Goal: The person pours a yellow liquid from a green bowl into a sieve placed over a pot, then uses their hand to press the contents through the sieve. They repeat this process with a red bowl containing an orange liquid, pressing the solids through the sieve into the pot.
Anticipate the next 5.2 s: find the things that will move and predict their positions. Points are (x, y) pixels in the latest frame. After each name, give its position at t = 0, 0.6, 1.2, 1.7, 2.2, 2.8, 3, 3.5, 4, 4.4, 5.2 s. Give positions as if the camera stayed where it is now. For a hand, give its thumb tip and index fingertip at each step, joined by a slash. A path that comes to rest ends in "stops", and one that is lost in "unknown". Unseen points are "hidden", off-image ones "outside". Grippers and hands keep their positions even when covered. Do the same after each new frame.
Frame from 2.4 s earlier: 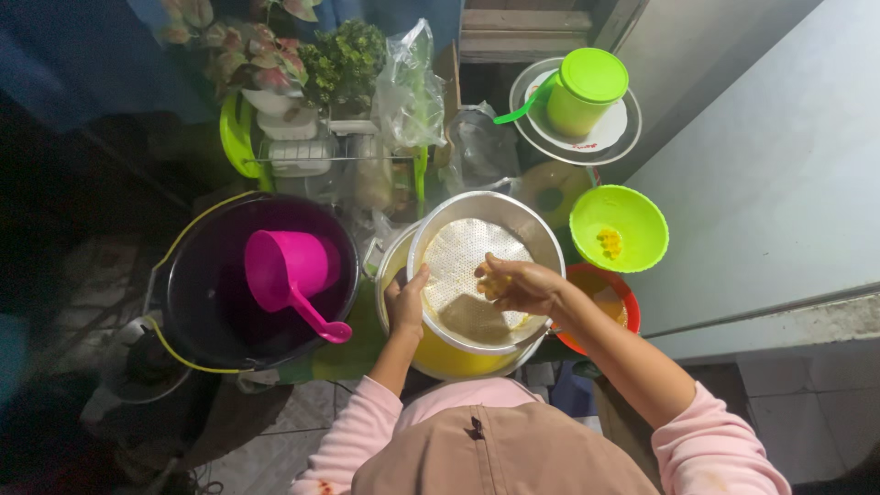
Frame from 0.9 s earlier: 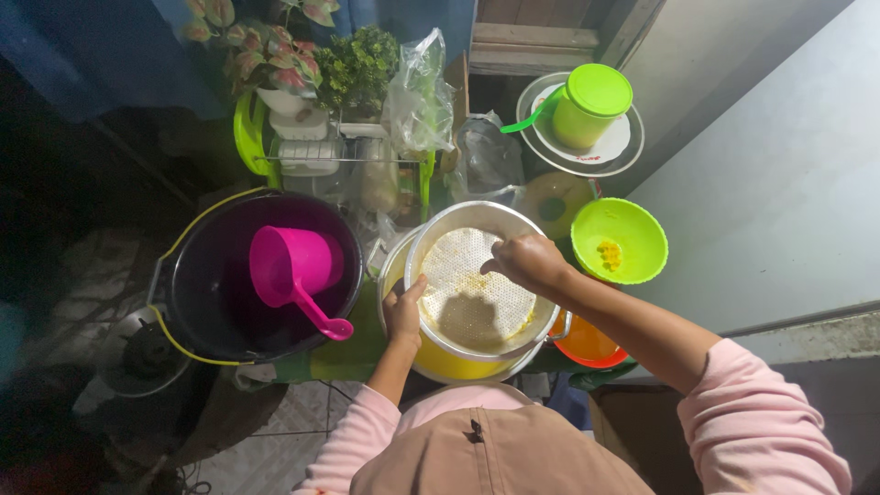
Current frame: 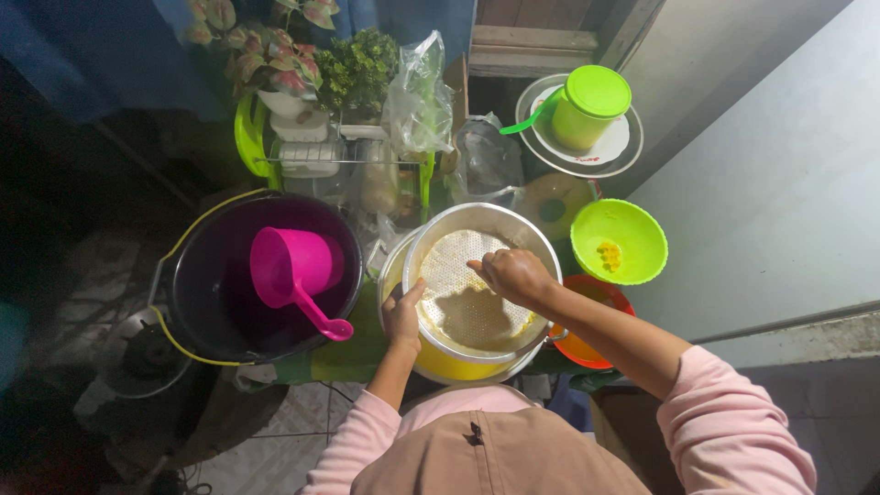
round metal sieve: (483, 281) (483, 281) (484, 281) (494, 277) (532, 277) (523, 272) (521, 269) (551, 271) (642, 292) (650, 340) (610, 365)
green plastic bowl: (619, 242) (619, 242) (619, 242) (619, 242) (619, 242) (619, 242) (624, 248) (642, 249) (764, 233) (710, 266) (670, 301)
clump of yellow pulp: (609, 256) (609, 256) (609, 256) (609, 256) (609, 256) (609, 256) (609, 256) (627, 269) (727, 252) (681, 285) (653, 313)
small lump of yellow pulp: hidden hidden hidden (569, 245) (637, 255) (596, 262) (596, 262) (608, 263) (708, 246) (664, 291) (638, 326)
left hand: (420, 282)/(419, 276) (421, 282)/(419, 275) (423, 282)/(421, 275) (439, 283)/(435, 274) (482, 288)/(473, 279) (482, 296)/(466, 288) (481, 294)/(465, 287) (508, 291)/(490, 280) (600, 316)/(571, 300) (619, 357)/(590, 343) (582, 361)/(554, 364)
right hand: (472, 267)/(496, 275) (469, 267)/(491, 276) (464, 274)/(482, 285) (562, 265)/(561, 246) (631, 260)/(636, 247) (621, 262)/(616, 253) (644, 256)/(657, 240) (673, 274)/(670, 276) (806, 275)/(798, 264) (761, 290)/(750, 280) (718, 308)/(709, 300)

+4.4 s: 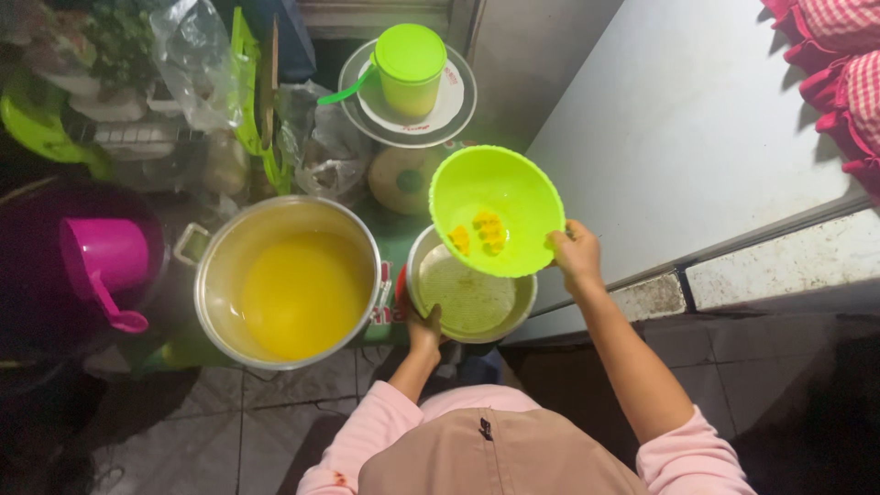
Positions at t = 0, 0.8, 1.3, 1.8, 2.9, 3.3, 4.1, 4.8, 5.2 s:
round metal sieve: (470, 289) (444, 315) (399, 274) stops
green plastic bowl: (496, 210) (471, 249) (435, 251) (316, 234) (229, 236) (213, 240) (229, 222) (225, 229) (238, 239)
clump of yellow pulp: (488, 231) (472, 261) (439, 262) (314, 241) (241, 184) (246, 277) (200, 263) (198, 228) (197, 204)
small lump of yellow pulp: (459, 239) (448, 276) (415, 285) hidden hidden hidden hidden hidden hidden
left hand: (440, 307)/(418, 295) (417, 312)/(394, 316) (377, 275)/(398, 259) (291, 277)/(294, 249) (182, 255)/(201, 240) (157, 247)/(187, 232) (175, 238)/(197, 221) (183, 242)/(201, 230) (188, 242)/(210, 227)
right hand: (552, 233)/(549, 223) (524, 253)/(523, 245) (495, 243)/(491, 235) (304, 276)/(289, 243) (217, 194)/(221, 177) (250, 281)/(221, 290) (180, 272)/(170, 257) (277, 243)/(279, 238) (189, 243)/(172, 230)

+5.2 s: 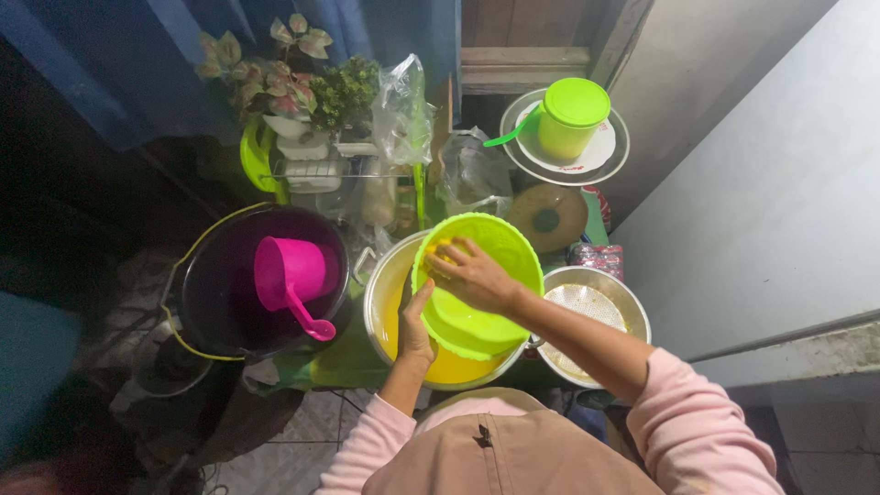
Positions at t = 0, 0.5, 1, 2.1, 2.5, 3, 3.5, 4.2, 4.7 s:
round metal sieve: (590, 323) (590, 323) (590, 323) (590, 323) (590, 323) (590, 323) (640, 337) (622, 329) (624, 328)
green plastic bowl: (477, 285) (473, 285) (476, 288) (469, 286) (466, 282) (530, 278) (658, 253) (660, 242) (651, 246)
clump of yellow pulp: (437, 253) (491, 285) (454, 261) (449, 257) (460, 309) (543, 309) (661, 288) (650, 263) (640, 265)
left hand: (425, 286)/(432, 273) (428, 292)/(434, 282) (429, 296)/(435, 285) (420, 290)/(426, 278) (418, 290)/(424, 280) (495, 280)/(500, 268) (621, 289)/(599, 282) (592, 300)/(571, 274) (588, 289)/(585, 277)
right hand: (445, 287)/(430, 274) (499, 300)/(491, 294) (467, 282)/(449, 268) (471, 281)/(447, 268) (472, 315)/(456, 310) (594, 277)/(607, 253) (726, 269)/(720, 267) (702, 260)/(694, 264) (688, 265)/(683, 268)

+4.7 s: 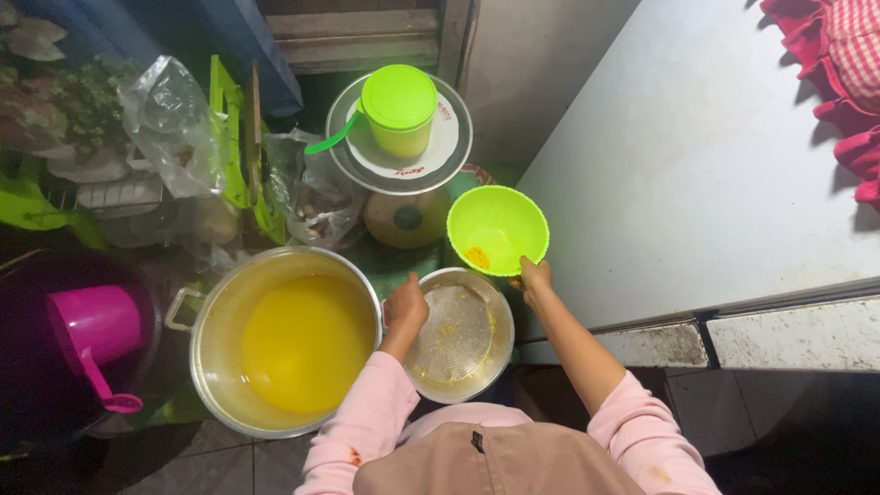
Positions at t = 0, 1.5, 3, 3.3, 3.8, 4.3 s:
round metal sieve: (451, 334) (412, 305) (252, 339) stops
green plastic bowl: (498, 230) (465, 239) stops
left hand: (413, 296)/(412, 282) (360, 354)/(348, 329) (211, 404)/(217, 377) (207, 402)/(211, 372) stops
right hand: (521, 253)/(520, 255) (415, 266)/(421, 261) (222, 352)/(233, 319) (205, 354)/(232, 319) (204, 350)/(237, 324) (199, 346)/(236, 327)

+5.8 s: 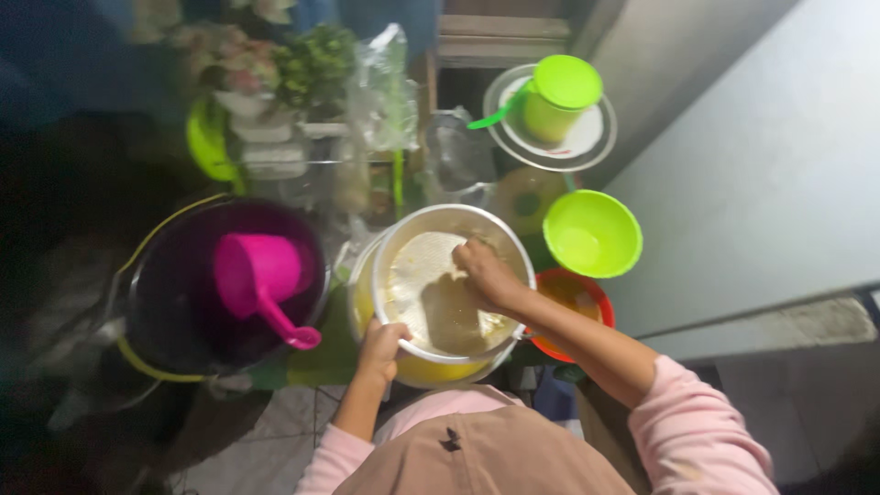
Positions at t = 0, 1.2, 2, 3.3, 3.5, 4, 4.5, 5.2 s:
round metal sieve: (454, 283) (488, 276) (493, 275) (497, 285) (503, 282) (520, 265) (554, 274) (530, 264)
green plastic bowl: (593, 234) (593, 234) (593, 234) (593, 234) (593, 234) (597, 245) (613, 257) hidden
red plastic bowl: (571, 311) (571, 311) (571, 311) (614, 316) (627, 312) (707, 311) stops
clump of yellow pulp: hidden hidden (614, 261) (594, 263) (594, 263) (594, 263) hidden hidden
left hand: (407, 333)/(404, 311) (452, 319)/(446, 304) (475, 333)/(460, 317) (474, 343)/(464, 330) (479, 339)/(469, 323) (499, 319)/(480, 301) (507, 291)/(501, 290) (510, 315)/(496, 302)
right hand: (461, 280)/(462, 263) (608, 243)/(609, 237) (618, 266)/(611, 257) (594, 329)/(591, 326) (595, 329)/(591, 324) (617, 287)/(631, 286) (622, 291)/(615, 286) (611, 274)/(595, 269)

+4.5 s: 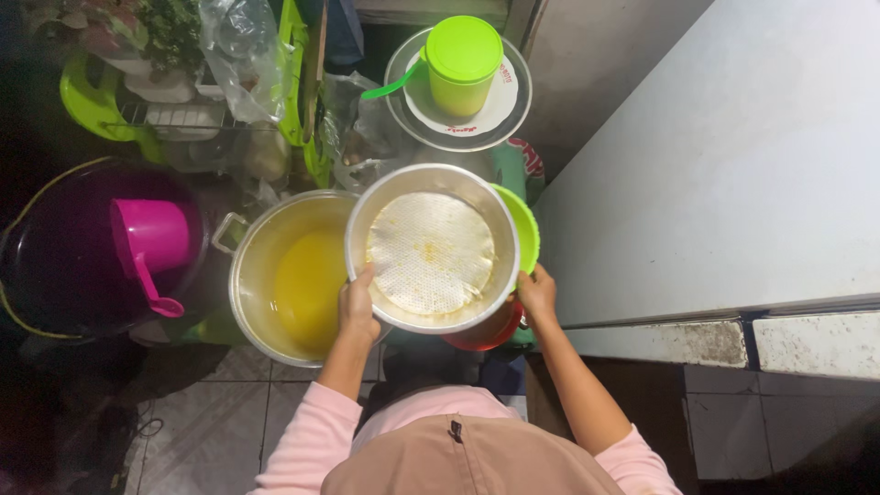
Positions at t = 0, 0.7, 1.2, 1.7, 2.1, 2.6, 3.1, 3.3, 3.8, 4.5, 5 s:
round metal sieve: (432, 249) (407, 237) (374, 241) (362, 250) (368, 248) (360, 253) (353, 241) (380, 231) (455, 265) (491, 313) (477, 303)
red plastic bowl: (484, 330) (484, 330) (484, 330) (478, 303) (470, 305) (468, 308) (524, 298) (565, 286) (658, 253) (651, 276) (627, 292)
left hand: (370, 265)/(376, 262) (373, 290)/(368, 274) (341, 296)/(337, 283) (331, 305)/(324, 293) (334, 305)/(330, 294) (329, 309)/(326, 299) (328, 302)/(324, 294) (350, 294)/(342, 280) (405, 315)/(401, 304) (447, 342)/(442, 331) (442, 334)/(436, 327)
right hand: (519, 271)/(517, 265) (487, 255)/(476, 248) (488, 250)/(478, 244) (503, 310)/(508, 309) (501, 312)/(500, 309) (504, 315)/(503, 309) (568, 313)/(568, 308) (612, 306)/(610, 299) (705, 283)/(694, 274) (699, 304)/(687, 292) (678, 317)/(668, 309)

